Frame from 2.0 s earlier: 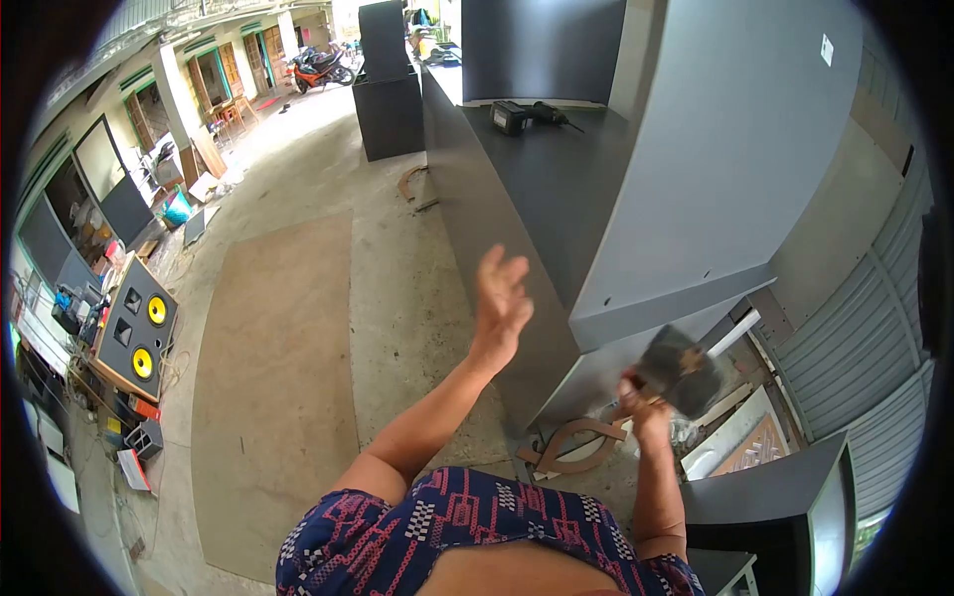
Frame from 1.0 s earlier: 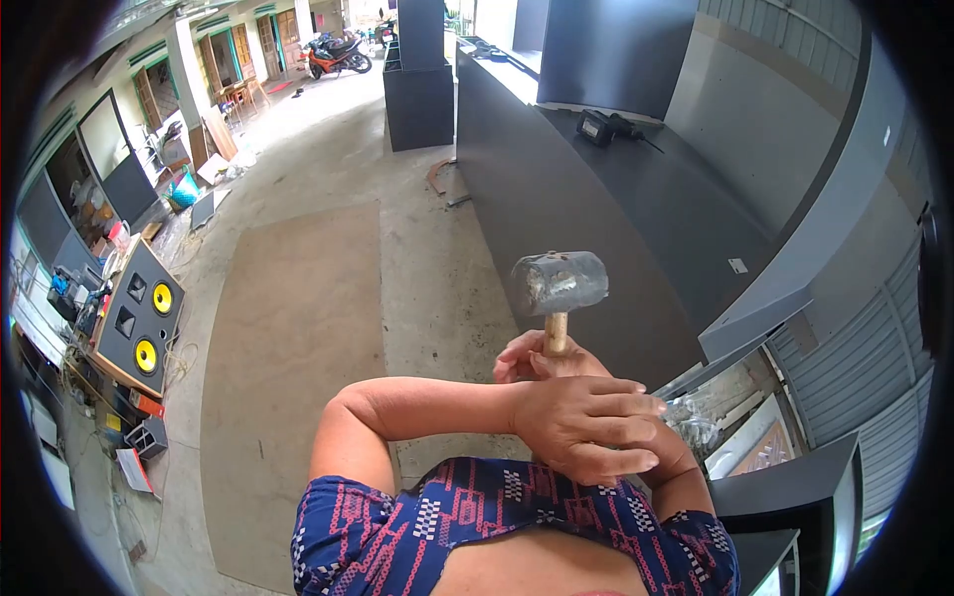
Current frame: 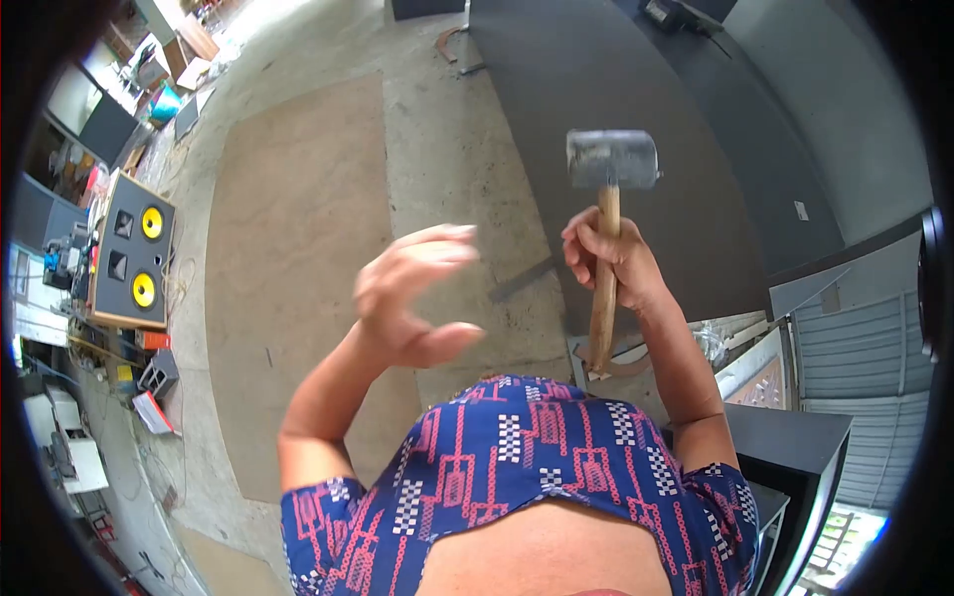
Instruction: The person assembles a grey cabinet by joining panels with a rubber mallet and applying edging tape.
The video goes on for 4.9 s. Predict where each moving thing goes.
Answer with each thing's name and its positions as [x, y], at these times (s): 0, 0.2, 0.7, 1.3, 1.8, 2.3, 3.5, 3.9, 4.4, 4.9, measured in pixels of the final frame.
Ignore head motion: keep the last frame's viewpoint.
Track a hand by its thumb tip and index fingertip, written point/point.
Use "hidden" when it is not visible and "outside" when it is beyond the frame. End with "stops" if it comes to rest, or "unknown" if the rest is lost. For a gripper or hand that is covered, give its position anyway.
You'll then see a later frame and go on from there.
rubber mallet with wooden handle: [610, 209] [642, 223] [681, 167] [729, 146] [822, 268] [809, 302] [780, 198] [771, 191] [773, 192] [764, 134]
left hand: [483, 329]/[461, 257] [394, 331]/[372, 288] [465, 243]/[451, 211] [595, 100]/[610, 78] [708, 61]/[708, 46] stops
right hand: [582, 227]/[571, 234] [615, 235]/[612, 239] [655, 167]/[657, 170] [718, 146]/[723, 149] [815, 264]/[818, 269] [805, 298]/[802, 302] [776, 195]/[772, 200] [766, 189]/[763, 195] [767, 192]/[765, 196] [760, 132]/[756, 138]

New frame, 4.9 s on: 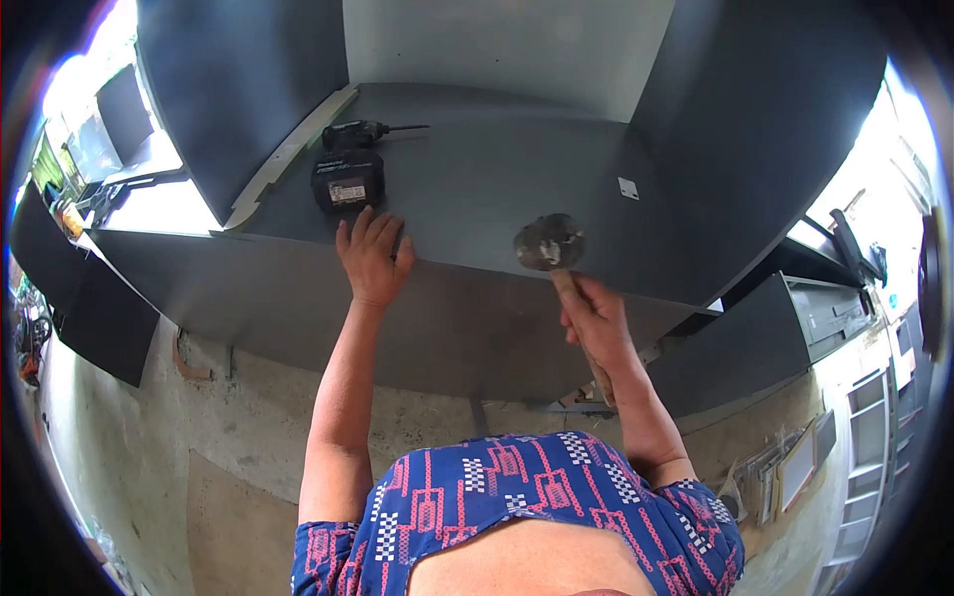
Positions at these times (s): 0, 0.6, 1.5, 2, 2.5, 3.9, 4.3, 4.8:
rubber mallet with wooden handle: [562, 279] [500, 268] [522, 259] [531, 251] [436, 228] [549, 303] [560, 323] [581, 325]
left hand: [406, 237]/[397, 218] [414, 240]/[403, 219] [337, 241]/[325, 213] [332, 253]/[332, 213] [345, 254]/[352, 213] [453, 318]/[468, 270] [444, 331]/[450, 299] [479, 325]/[489, 281]
right hand: [563, 291]/[555, 286] [503, 281]/[500, 283] [528, 266]/[518, 265] [535, 260]/[527, 262] [442, 237]/[443, 249] [558, 315]/[546, 298] [568, 332]/[556, 320] [588, 338]/[576, 330]

